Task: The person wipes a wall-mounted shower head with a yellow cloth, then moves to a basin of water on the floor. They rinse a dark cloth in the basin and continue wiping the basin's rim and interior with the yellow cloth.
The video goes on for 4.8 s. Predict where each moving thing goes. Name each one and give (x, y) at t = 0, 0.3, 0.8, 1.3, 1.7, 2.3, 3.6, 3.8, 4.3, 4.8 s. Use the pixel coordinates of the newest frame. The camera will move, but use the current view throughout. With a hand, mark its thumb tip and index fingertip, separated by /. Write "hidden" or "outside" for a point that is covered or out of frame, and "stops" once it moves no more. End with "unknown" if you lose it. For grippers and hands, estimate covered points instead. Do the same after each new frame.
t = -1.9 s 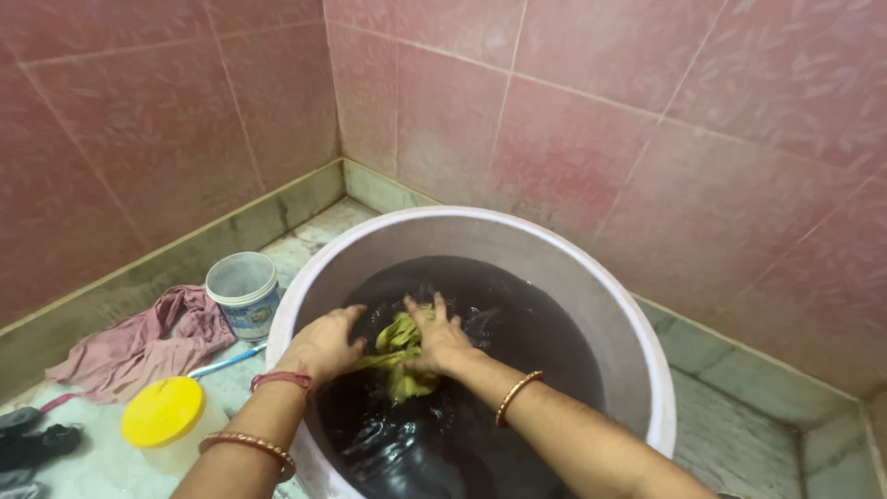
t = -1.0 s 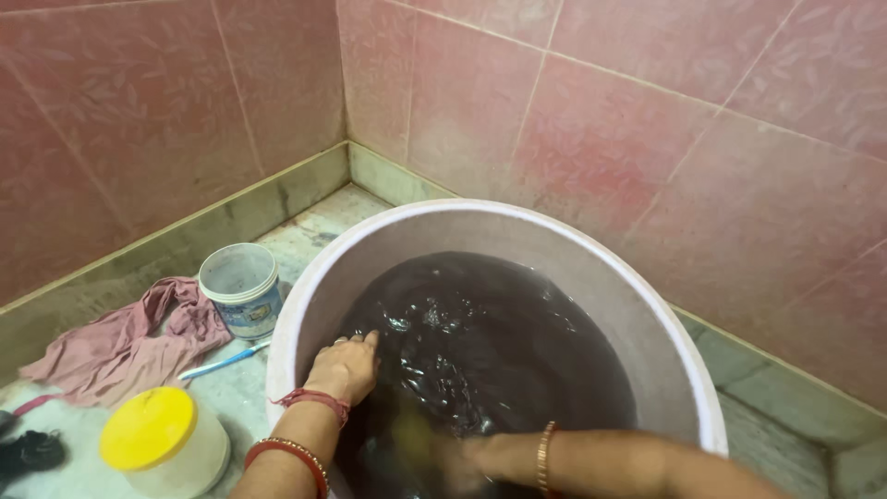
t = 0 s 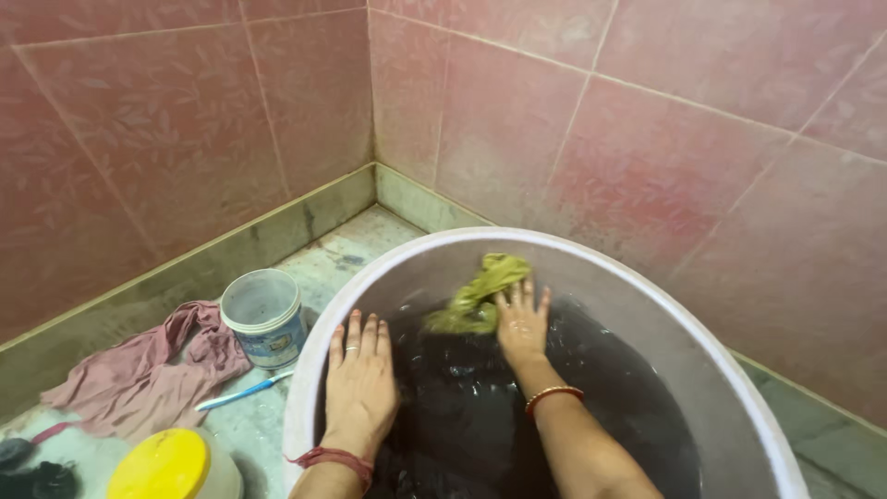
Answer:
yellow cloth: (480, 292) (473, 264) (386, 297) (468, 243) (336, 282) (486, 249) (291, 470) (299, 497) (294, 356) (301, 482)
left hand: (381, 364)/(378, 318) (389, 360)/(383, 313) (371, 358)/(351, 298) (372, 365)/(350, 297) (370, 360)/(347, 291) (375, 371)/(352, 302) (283, 372)/(284, 360) (276, 377)/(283, 365) (266, 374)/(268, 355) (288, 366)/(291, 348)
right hand: (501, 312)/(495, 285) (461, 275)/(474, 258) (408, 325)/(393, 290) (467, 267)/(474, 228) (344, 306)/(335, 281) (494, 266)/(497, 227) (347, 493)/(294, 482) outside (314, 375)/(281, 357) (351, 497)/(303, 497)

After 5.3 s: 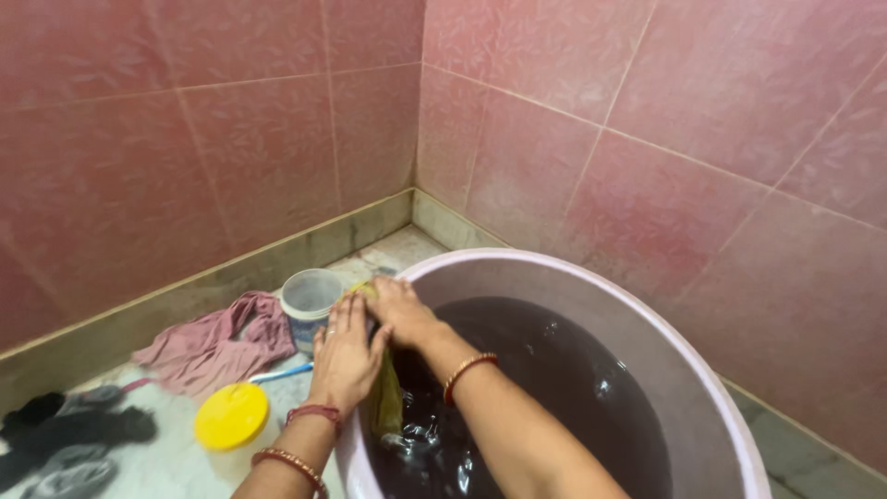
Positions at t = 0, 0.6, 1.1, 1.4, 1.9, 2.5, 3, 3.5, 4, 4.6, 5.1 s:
yellow cloth: (380, 374) (447, 296) (445, 240) (338, 272) (335, 291) (361, 397) (418, 489) (371, 464) outside (275, 468) (351, 268)
left hand: (388, 327)/(357, 293) (349, 333)/(367, 285) (340, 287)/(320, 258) (340, 298)/(316, 270) (353, 317)/(312, 276) (348, 327)/(331, 295) (354, 347)/(344, 304) (362, 350)/(341, 307) (382, 388)/(387, 337) (304, 377)/(308, 347) (346, 338)/(356, 284)
right hand: (371, 316)/(354, 294) (467, 285)/(455, 246) (452, 280)/(436, 235) (366, 321)/(339, 278) (315, 366)/(319, 295) (349, 346)/(344, 332) (411, 497)/(379, 473) (346, 421)/(353, 401) outside (262, 439)/(259, 420) (362, 294)/(356, 267)

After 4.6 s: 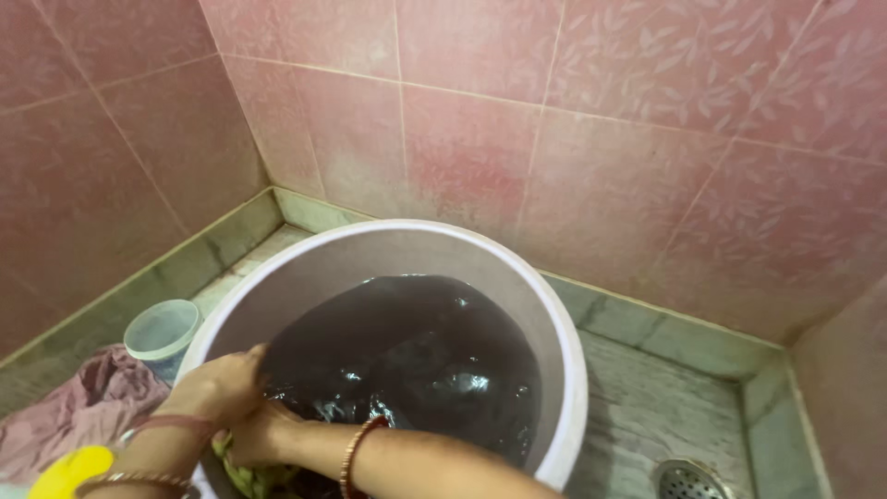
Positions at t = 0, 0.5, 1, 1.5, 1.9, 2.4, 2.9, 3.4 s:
yellow cloth: (249, 471) (291, 263) (432, 253) (490, 293) (523, 344) hidden hidden hidden
left hand: (259, 380)/(260, 350) (289, 335)/(291, 279) (376, 345)/(373, 305) (366, 355)/(360, 331) (325, 379)/(318, 363) (313, 373)/(312, 358) (318, 344)/(312, 361) (310, 356)/(317, 350)
right hand: (229, 448)/(225, 430) (307, 288)/(296, 261) (444, 255)/(442, 228) (516, 305)/(518, 291) (533, 436)/(534, 425) (401, 465)/(397, 459) (417, 362)/(397, 336) (472, 388)/(460, 364)

